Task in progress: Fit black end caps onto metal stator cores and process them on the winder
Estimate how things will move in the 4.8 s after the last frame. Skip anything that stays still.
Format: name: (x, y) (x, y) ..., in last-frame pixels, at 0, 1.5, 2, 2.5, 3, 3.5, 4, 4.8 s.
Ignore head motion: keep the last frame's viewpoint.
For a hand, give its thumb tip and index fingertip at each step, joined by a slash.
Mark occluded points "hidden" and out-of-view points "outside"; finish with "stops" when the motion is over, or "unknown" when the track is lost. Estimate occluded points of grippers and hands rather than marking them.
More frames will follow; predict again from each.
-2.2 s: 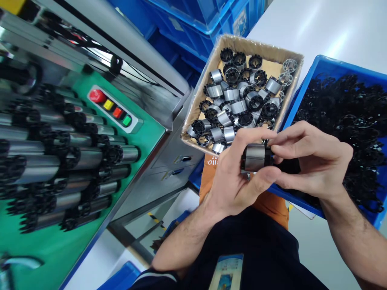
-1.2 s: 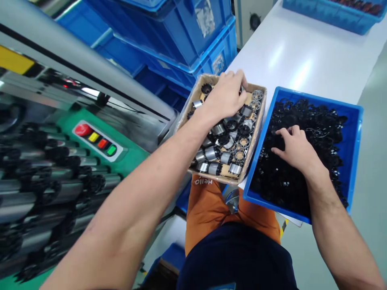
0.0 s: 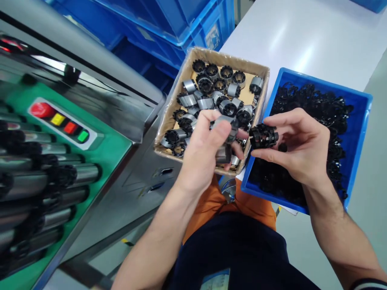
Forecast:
silver stator core: (225, 129) (232, 147) (228, 152) (223, 159) (219, 166) (224, 172) (225, 177) hidden
black end cap: (264, 136) (243, 145) (238, 150) hidden hidden hidden hidden hidden
silver stator core: (223, 153) (230, 168) (229, 172) (218, 158) (227, 144) (228, 149) (231, 152) (223, 155)
black end cap: hidden (266, 158) (258, 159) (245, 150) (246, 149) (239, 150) (240, 153) (236, 154)
left hand: (228, 117)/(232, 121) (226, 133)/(245, 141) (221, 137)/(244, 139) (205, 131)/(220, 150) (212, 125)/(232, 131) (221, 135)/(240, 132) (223, 143)/(245, 141) (232, 157)/(244, 139)
right hand: (245, 153)/(259, 122) (240, 163)/(235, 157) (234, 170)/(237, 153) (244, 156)/(241, 137) (252, 155)/(243, 138) (231, 173)/(235, 142) (232, 173)/(233, 142) (237, 174)/(237, 141)

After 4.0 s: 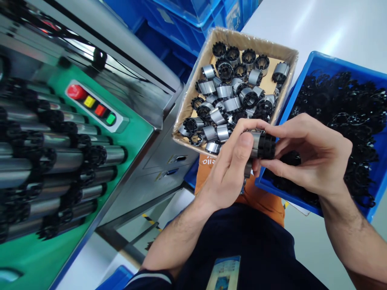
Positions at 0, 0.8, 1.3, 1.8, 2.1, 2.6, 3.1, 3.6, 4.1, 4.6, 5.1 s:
silver stator core: (255, 144) (246, 146) hidden hidden hidden hidden hidden hidden hidden hidden hidden
silver stator core: hidden hidden hidden (219, 180) (198, 204) (181, 243) (146, 270) outside outside outside outside
black end cap: hidden hidden hidden hidden hidden hidden (316, 158) outside outside outside outside
left hand: (250, 133)/(269, 133) (260, 149)/(268, 131) (262, 77)/(256, 52) (244, 181)/(239, 168) (195, 191)/(212, 193) (170, 229)/(199, 231) (121, 272)/(168, 251) unknown
right hand: (255, 167)/(262, 133) (262, 169)/(266, 133) (297, 137)/(294, 134) (312, 137)/(299, 133) (312, 128)/(304, 125) (294, 151)/(291, 150) (298, 158)/(304, 154) outside outside unknown

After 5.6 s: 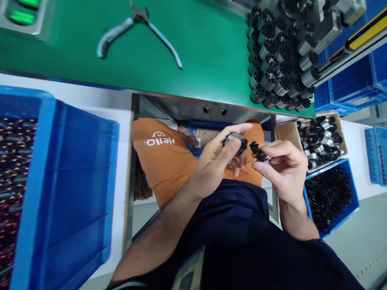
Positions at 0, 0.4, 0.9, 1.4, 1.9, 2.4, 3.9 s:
silver stator core: (235, 143) (256, 140) (262, 148) (223, 82) (243, 42) hidden hidden
black end cap: (258, 151) (264, 141) (270, 147) (229, 84) (239, 35) hidden hidden
blue-handled cutting pliers: (139, 22) (139, 22) (139, 22) (139, 22) (139, 22) hidden (311, 58)
left hand: (242, 133)/(246, 132) (257, 123)/(263, 138) (267, 131)/(272, 145) (228, 93)/(227, 79) (257, 55)/(245, 44) (303, 163)/(310, 161) (276, 160)/(266, 148)
right hand: (248, 166)/(259, 152) (255, 157)/(271, 132) (261, 161)/(270, 144) (264, 145)/(270, 130) (279, 147)/(277, 145) (324, 173)/(318, 174) (317, 38)/outside

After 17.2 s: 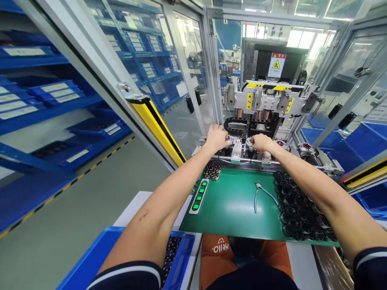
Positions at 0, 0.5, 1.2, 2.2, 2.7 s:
copper-wound stator: (227, 139) (226, 137) (230, 193) hidden hidden
copper-wound stator: (252, 141) (252, 139) (242, 192) stops
red-wound stator: (279, 143) (279, 143) (279, 143) (276, 143) (250, 182)
red-wound stator: (307, 147) (307, 147) (307, 147) (302, 145) (284, 211)
left hand: (231, 142)/(226, 139) (232, 138)/(226, 135) (231, 187)/(231, 182) (281, 146)/(274, 145) (255, 188)/(249, 189)
right hand: (250, 150)/(253, 145) (247, 145)/(250, 140) (261, 175)/(261, 169) (301, 153)/(307, 153) (286, 218)/(281, 217)

